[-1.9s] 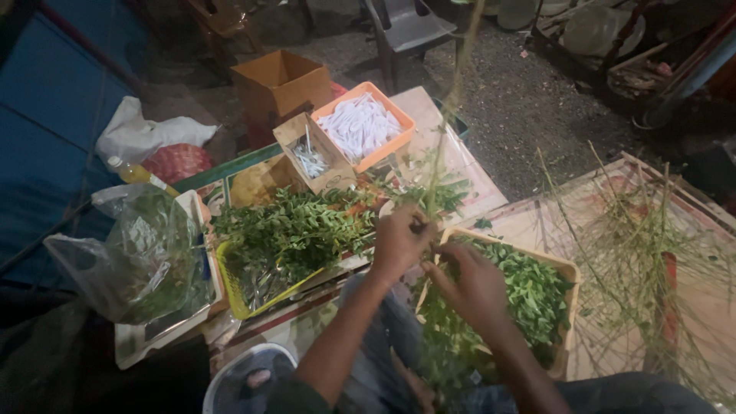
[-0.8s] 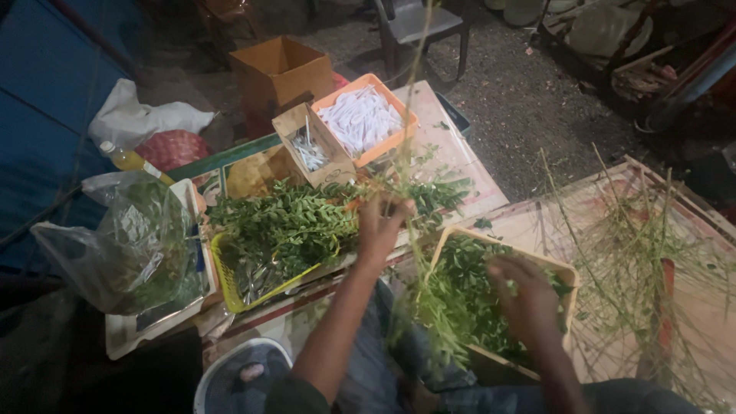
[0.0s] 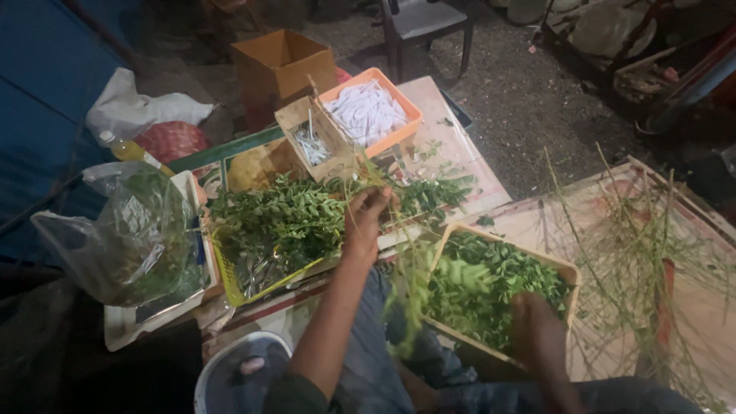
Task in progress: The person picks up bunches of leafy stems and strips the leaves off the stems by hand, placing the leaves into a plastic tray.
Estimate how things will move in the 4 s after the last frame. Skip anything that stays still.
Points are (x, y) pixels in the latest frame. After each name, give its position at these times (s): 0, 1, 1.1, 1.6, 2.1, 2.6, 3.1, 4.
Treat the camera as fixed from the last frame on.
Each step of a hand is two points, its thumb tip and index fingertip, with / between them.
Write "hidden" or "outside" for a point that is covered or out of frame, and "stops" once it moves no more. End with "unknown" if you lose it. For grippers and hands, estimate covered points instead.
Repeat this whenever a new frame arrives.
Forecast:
long branched leafy stem: (389, 207) (392, 204) (399, 205) (428, 214) (435, 215) (398, 201) (421, 211) (417, 213)
left hand: (389, 193)/(391, 196) (398, 199)/(391, 200) (409, 203)/(400, 206) (442, 214)/(426, 221) (443, 218)/(430, 220) (406, 192)/(396, 199) (431, 205)/(417, 210) (417, 207)/(410, 216)
right hand: (517, 302)/(520, 301) (528, 286)/(529, 284) (528, 283)/(525, 275) (479, 289)/(481, 280) (446, 279)/(455, 268) (512, 313)/(518, 315) (445, 285)/(446, 273) (461, 290)/(456, 271)

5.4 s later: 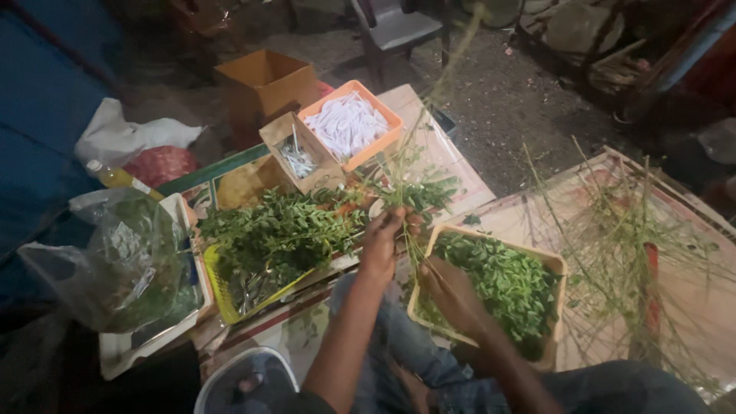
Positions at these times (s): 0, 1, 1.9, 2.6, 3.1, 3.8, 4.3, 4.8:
long branched leafy stem: (404, 214) (651, 202) hidden hidden hidden hidden hidden hidden
leafy green sprig bunch: (421, 195) (421, 195) (421, 195) (421, 195) (421, 195) (377, 177) (405, 240) (438, 274)
left hand: (399, 214)/(408, 213) (576, 288)/(584, 267) (467, 309)/(473, 295) (486, 314)/(484, 298) (437, 269)/(442, 250) (375, 233)/(370, 226) (380, 211)/(383, 204) (447, 249)/(449, 240)
right hand: (424, 266)/(426, 275) (637, 233)/(642, 221) (487, 317)/(487, 294) (502, 313)/(501, 301) (458, 283)/(456, 272) (372, 199)/(368, 191) (432, 253)/(431, 245) (450, 272)/(460, 252)

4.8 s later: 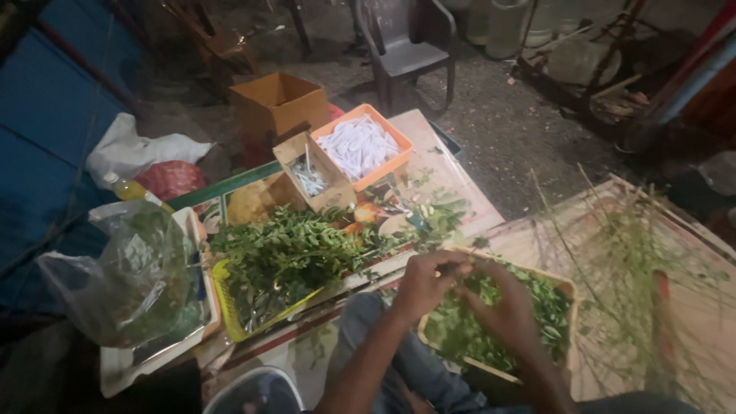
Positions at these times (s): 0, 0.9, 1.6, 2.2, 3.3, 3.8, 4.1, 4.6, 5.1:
leafy green sprig bunch: (458, 293) (463, 292) (448, 321) (453, 303) (446, 301) (440, 296) (454, 303) (469, 325) (456, 316)
left hand: (464, 269)/(465, 260) (461, 283)/(459, 281) (416, 238)/(414, 244) (468, 277)/(458, 261) (445, 260)/(439, 243) (424, 250)/(421, 234) (455, 276)/(445, 252) (466, 295)/(470, 276) (453, 283)/(459, 266)
right hand: (466, 292)/(476, 272) (489, 296)/(495, 274) (506, 315)/(507, 308) (463, 309)/(465, 293) (463, 313)/(467, 301) (504, 308)/(503, 298) (460, 308)/(461, 298) (467, 307)/(468, 295) (486, 309)/(485, 302)

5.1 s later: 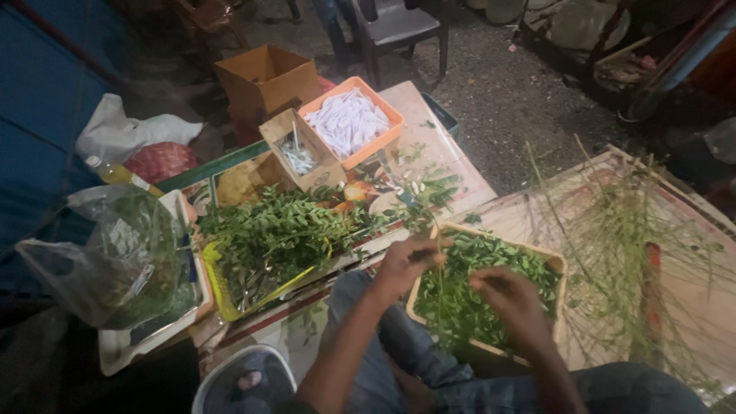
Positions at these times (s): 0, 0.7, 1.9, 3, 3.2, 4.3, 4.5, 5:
leafy green sprig bunch: (446, 293) (419, 274) (463, 297) (449, 272) (457, 273) (406, 232) (423, 241) (493, 286)
left hand: (442, 261)/(449, 244) (390, 220)/(393, 206) (453, 253)/(456, 250) (444, 232)/(432, 239) (453, 237)/(441, 243) (395, 202)/(386, 215) (415, 215)/(405, 225) (503, 282)/(493, 265)
right hand: (476, 286)/(476, 280) (499, 294)/(499, 288) (465, 293)/(464, 292) (509, 275)/(514, 271) (505, 268)/(514, 255) (496, 291)/(498, 290) (504, 291)/(507, 287) (498, 294)/(496, 297)

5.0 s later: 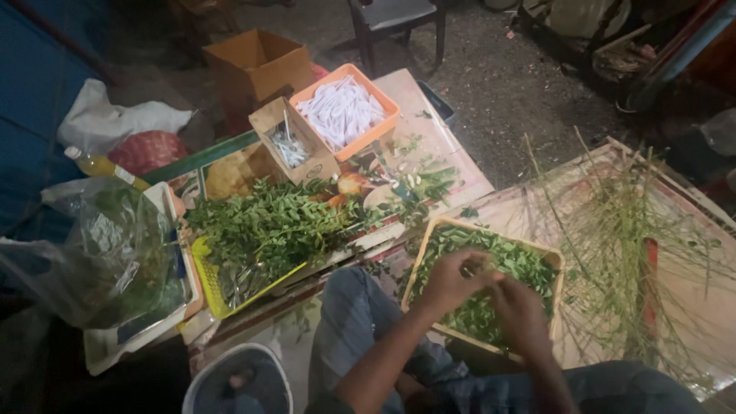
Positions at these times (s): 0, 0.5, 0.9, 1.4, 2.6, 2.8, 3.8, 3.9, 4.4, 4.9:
small leafy sprig: (412, 214) (412, 214) (408, 199) (396, 196) (396, 223) (399, 221) (474, 253) (484, 258) hidden hidden
left hand: (498, 275)/(488, 258) (389, 235)/(387, 234) (398, 237)/(396, 231) (388, 223)/(388, 219) (387, 186)/(389, 197) (393, 193)/(397, 198) (467, 243)/(464, 239) (476, 249)/(473, 245) (369, 235)/(368, 230) (336, 237)/(334, 235)
right hand: (492, 286)/(490, 289) (466, 240)/(463, 234) (411, 229)/(411, 217) (418, 203)/(420, 203) (493, 298)/(492, 296) (516, 284)/(516, 284) (519, 276)/(524, 264) (507, 282)/(508, 269) (536, 257)/(536, 253) (310, 221)/(312, 206)

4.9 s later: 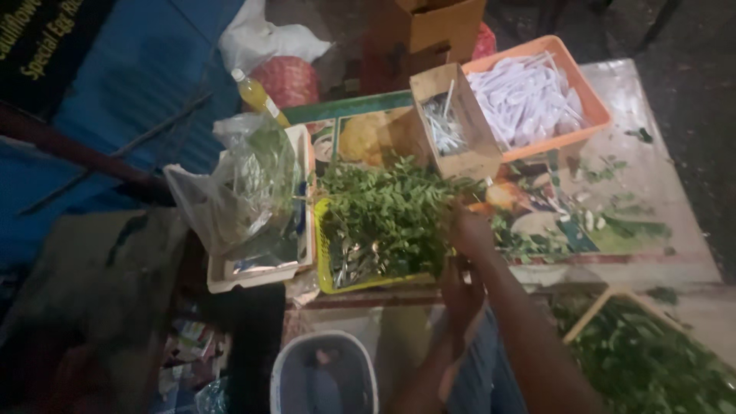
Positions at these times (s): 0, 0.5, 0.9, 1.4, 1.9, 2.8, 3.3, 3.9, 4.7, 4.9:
large bushy leafy stem bunch: (403, 201) (440, 194) (604, 225) (562, 248) (731, 394) outside (584, 375) outside (574, 373) (586, 396)
left hand: (475, 262)/(471, 257) (486, 265)/(483, 256) (485, 265)/(481, 253) (504, 229)/(494, 218) (560, 292)/(587, 279) (655, 335)/(656, 322) (563, 247)/(562, 238) (676, 364)/(676, 346) (575, 243)/(582, 233) (590, 263)/(595, 252)
right hand: (443, 224)/(449, 207) (494, 170)/(483, 171) (728, 210)/(681, 199) (674, 273)/(639, 262) outside (646, 362)/(654, 362) outside (694, 379)/(706, 358) outside outside/(727, 402)

